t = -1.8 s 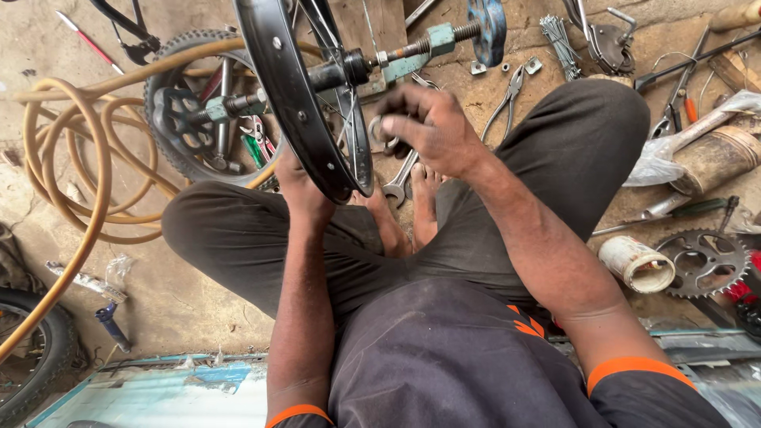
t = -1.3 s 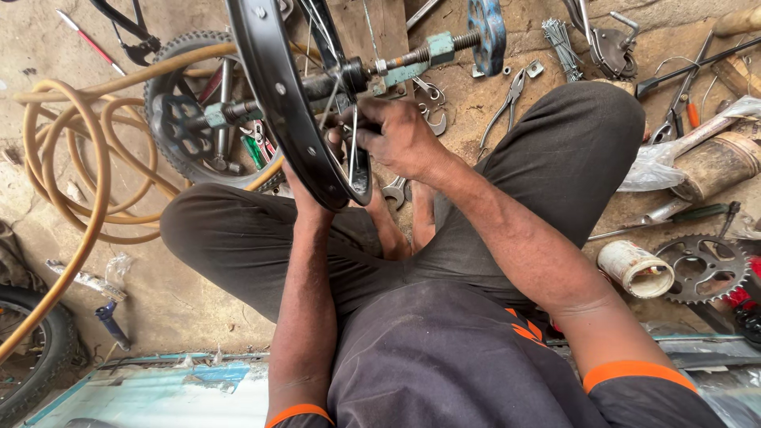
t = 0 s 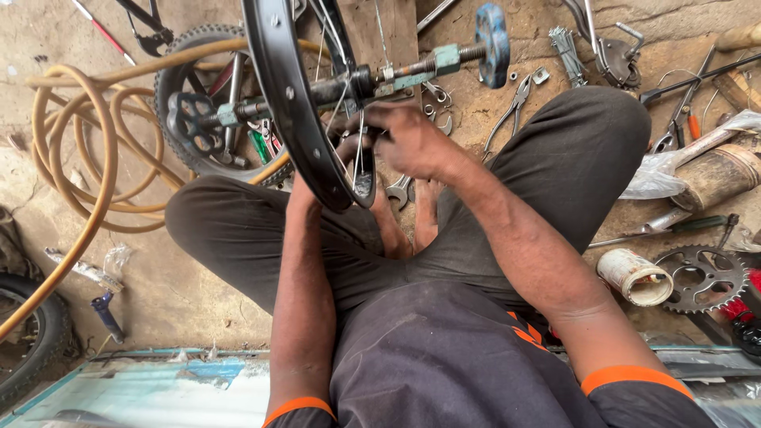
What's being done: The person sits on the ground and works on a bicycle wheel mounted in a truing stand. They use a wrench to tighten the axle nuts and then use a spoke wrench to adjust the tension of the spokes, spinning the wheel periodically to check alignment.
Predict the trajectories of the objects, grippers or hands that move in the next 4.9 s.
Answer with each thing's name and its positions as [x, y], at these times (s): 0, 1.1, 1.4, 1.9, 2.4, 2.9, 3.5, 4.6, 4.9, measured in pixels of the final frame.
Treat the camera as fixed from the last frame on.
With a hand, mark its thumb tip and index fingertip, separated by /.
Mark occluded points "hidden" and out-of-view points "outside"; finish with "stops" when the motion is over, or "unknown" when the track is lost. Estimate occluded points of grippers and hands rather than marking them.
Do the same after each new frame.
black spoked bicycle wheel rim: [314, 93] [313, 81] [317, 84] [321, 85] [311, 83] [311, 84] [315, 82] [332, 85] [326, 83]
left hand: [362, 144]/[355, 128] [345, 143]/[333, 128] [352, 152]/[344, 138] [350, 145]/[344, 132] [347, 141]/[348, 125] [343, 129]/[355, 119] [361, 135]/[346, 145] [345, 147]/[360, 142] [370, 151]/[356, 124]
right hand: [368, 143]/[350, 126] [355, 129]/[347, 116] [348, 130]/[340, 119] [353, 131]/[350, 120] [358, 131]/[345, 122] [358, 141]/[347, 118] [372, 118]/[364, 114] [360, 138]/[353, 119] [348, 136]/[351, 120]

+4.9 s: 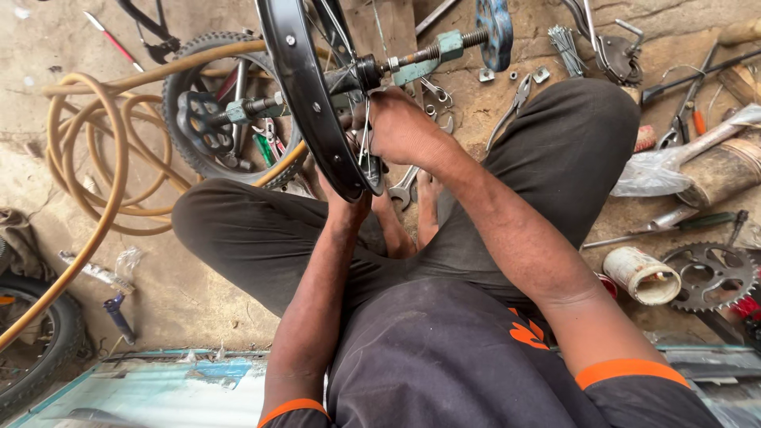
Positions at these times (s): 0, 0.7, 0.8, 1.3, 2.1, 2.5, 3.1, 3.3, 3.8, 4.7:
black spoked bicycle wheel rim: [323, 86] [308, 82] [306, 88] [312, 89] [327, 82] [333, 83] [335, 78] [339, 83] [355, 94] [354, 72]
small round metal spoke wrench: hidden [371, 126] [356, 138] [345, 131] hidden hidden hidden hidden hidden hidden
left hand: [368, 152]/[354, 126] [342, 135]/[344, 144] [338, 135]/[344, 138] [351, 157]/[341, 136] [355, 128]/[355, 126] [366, 139]/[360, 133] [348, 137]/[355, 136] [332, 169]/[357, 149] [363, 136]/[366, 125] [344, 169]/[357, 145]
right hand: [346, 137]/[349, 122] [378, 128]/[373, 118] [359, 138]/[355, 126] [360, 148]/[351, 132] [364, 140]/[356, 122] [378, 126]/[361, 120] [384, 104]/[385, 102] [373, 120]/[379, 110] [376, 129]/[371, 115] [379, 122]/[379, 126]

